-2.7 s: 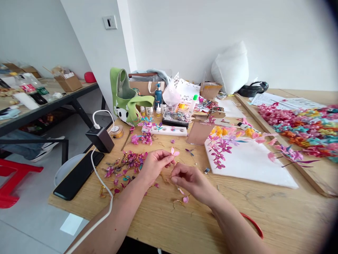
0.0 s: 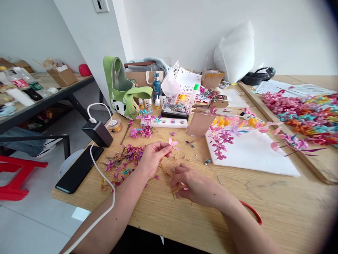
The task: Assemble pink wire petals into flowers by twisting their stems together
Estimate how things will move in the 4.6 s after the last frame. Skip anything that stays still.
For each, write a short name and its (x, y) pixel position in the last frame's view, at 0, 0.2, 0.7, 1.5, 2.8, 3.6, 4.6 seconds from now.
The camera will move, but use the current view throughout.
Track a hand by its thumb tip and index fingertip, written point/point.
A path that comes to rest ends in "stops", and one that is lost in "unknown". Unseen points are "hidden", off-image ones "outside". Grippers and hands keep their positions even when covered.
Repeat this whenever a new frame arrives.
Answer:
pink wire petal: (181, 161) (181, 164) (180, 173) hidden (171, 170) (182, 152) (181, 151)
right hand: (178, 195)/(175, 194) (180, 188)/(177, 194) (184, 170)/(180, 172) (185, 166)/(181, 169) (173, 168)/(175, 175) (183, 154)/(183, 157) (183, 156)/(183, 156)

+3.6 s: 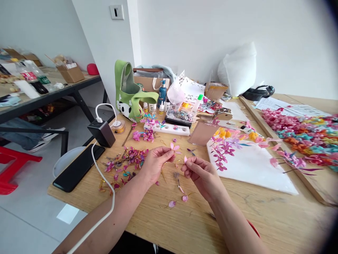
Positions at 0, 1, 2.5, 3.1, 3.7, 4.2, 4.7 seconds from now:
pink wire flower: (174, 147) (180, 152) (180, 154) (179, 154) (177, 153) (178, 152) (182, 157)
pink wire petal: (185, 159) (185, 158) (182, 162) (181, 162) (179, 164) (178, 163) (183, 159)
left hand: (176, 152)/(175, 153) (181, 158)/(180, 157) (182, 159)/(180, 158) (181, 158)/(180, 158) (179, 156)/(178, 156) (177, 156)/(178, 154) (181, 160)/(183, 160)
right hand: (187, 161)/(186, 164) (187, 163)/(187, 163) (185, 162)/(184, 169) (185, 163)/(183, 168) (179, 163)/(178, 165) (180, 167)/(178, 165) (184, 161)/(183, 166)

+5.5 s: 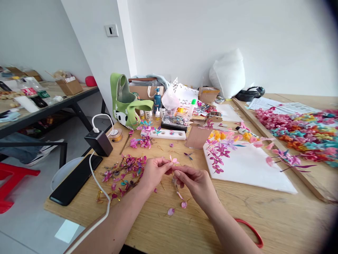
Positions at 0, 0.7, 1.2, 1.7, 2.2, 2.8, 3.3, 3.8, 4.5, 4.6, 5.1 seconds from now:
pink wire flower: (173, 160) (174, 165) (175, 165) (177, 165) (176, 164) (180, 175) (178, 174) (177, 177) (176, 176) (177, 176) (166, 154)
left hand: (176, 163)/(176, 166) (179, 167)/(180, 170) (180, 169)/(181, 171) (181, 173)/(182, 173) (180, 166)/(182, 166) (184, 175)/(187, 176) (181, 174)/(184, 176) (180, 178)/(180, 183) (178, 178)/(180, 179) (178, 179)/(181, 180) (168, 159)/(170, 161)
right hand: (175, 172)/(170, 170) (181, 168)/(175, 165) (181, 169)/(176, 165) (181, 170)/(176, 167) (190, 168)/(186, 159) (183, 167)/(182, 170) (183, 167)/(182, 173) (179, 167)/(179, 176) (178, 170)/(179, 177) (178, 171)/(179, 177) (178, 176)/(179, 179)

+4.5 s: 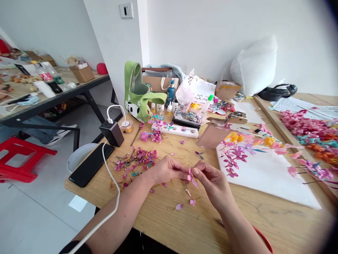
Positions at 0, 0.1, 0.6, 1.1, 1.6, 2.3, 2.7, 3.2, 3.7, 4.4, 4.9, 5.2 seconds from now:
pink wire flower: (190, 176) (191, 175) (180, 152) (178, 148) (176, 146) (172, 143) (173, 145) (174, 145) (176, 147) (186, 161) (189, 165) (190, 168)
pale pink wire petal: (179, 207) (179, 207) (179, 207) (186, 191) (194, 175) (180, 190) stops
round pink wire petal: (192, 202) (192, 202) (192, 202) (192, 202) (192, 202) (192, 202) (197, 202) (193, 194) (192, 182) (194, 167) (196, 169) (194, 172)
left hand: (192, 178)/(194, 178) (193, 179)/(195, 180) (183, 157)/(184, 159) (180, 153)/(181, 156) (180, 152)/(180, 156) (176, 150)/(175, 150) (178, 151)/(177, 151) (178, 152)/(177, 150) (180, 153)/(179, 153) (190, 165)/(192, 165) (192, 170)/(192, 167) (192, 169)/(193, 170)
right hand: (193, 170)/(193, 176) (193, 170)/(193, 177) (191, 175)/(192, 178) (174, 201)/(175, 208) (200, 172)/(197, 172) (183, 190)/(182, 194) (193, 201)/(195, 206) (192, 185)/(196, 196) (194, 177)/(195, 187) (202, 165)/(197, 172) stops

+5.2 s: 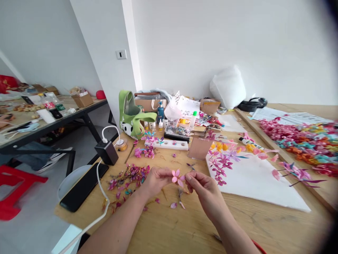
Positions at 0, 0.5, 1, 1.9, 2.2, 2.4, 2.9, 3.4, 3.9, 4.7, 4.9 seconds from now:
pink wire flower: (177, 177) (157, 156) (159, 157) (152, 152) (145, 147) (144, 147) (147, 148) (145, 147) (142, 146) stops
pale pink wire petal: (173, 205) (173, 205) hidden hidden hidden (161, 208) (169, 196) (161, 214) stops
round pink wire petal: (181, 181) (160, 158) hidden hidden hidden hidden hidden hidden hidden hidden hidden
left hand: (179, 178)/(181, 180) (160, 162)/(159, 162) (161, 162)/(161, 164) (155, 158)/(155, 159) (151, 155)/(151, 155) (149, 153)/(149, 154) (152, 155)/(152, 154) (150, 154)/(151, 153) (146, 152)/(147, 152) stops
right hand: (186, 174)/(186, 183) (176, 186)/(173, 186) (162, 201)/(156, 203) (162, 203)/(158, 207) (162, 207)/(157, 216) (160, 206)/(158, 212) (167, 192)/(168, 200) (165, 204)/(157, 205) (154, 177)/(147, 183) (153, 175)/(151, 179) (153, 172)/(154, 175)

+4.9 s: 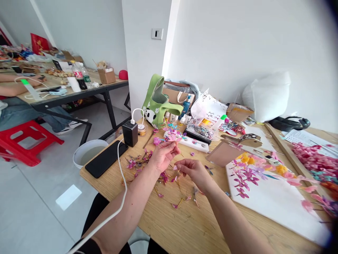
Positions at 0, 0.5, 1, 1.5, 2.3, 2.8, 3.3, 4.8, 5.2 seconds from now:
pink wire flower: (172, 138) (172, 136) (161, 132) (156, 130) (158, 131) (161, 131) stops
small pink wire petal: (175, 167) (184, 166) (194, 162) (183, 164) hidden hidden hidden hidden hidden
magenta wire petal: hidden hidden hidden hidden hidden (166, 174) (174, 172) (168, 174) (171, 178)
left hand: (176, 145)/(176, 145) (174, 143)/(174, 142) (164, 137)/(162, 135) (159, 135)/(158, 133) (161, 136)/(160, 134) (163, 137)/(163, 136) (166, 138)/(166, 138) stops
right hand: (176, 166)/(174, 168) (186, 163)/(183, 164) (198, 162)/(194, 163) (187, 165)/(182, 167) (162, 169)/(163, 169) (168, 172)/(163, 174) (174, 170)/(172, 172) (170, 172)/(168, 175) (167, 175)/(165, 178)

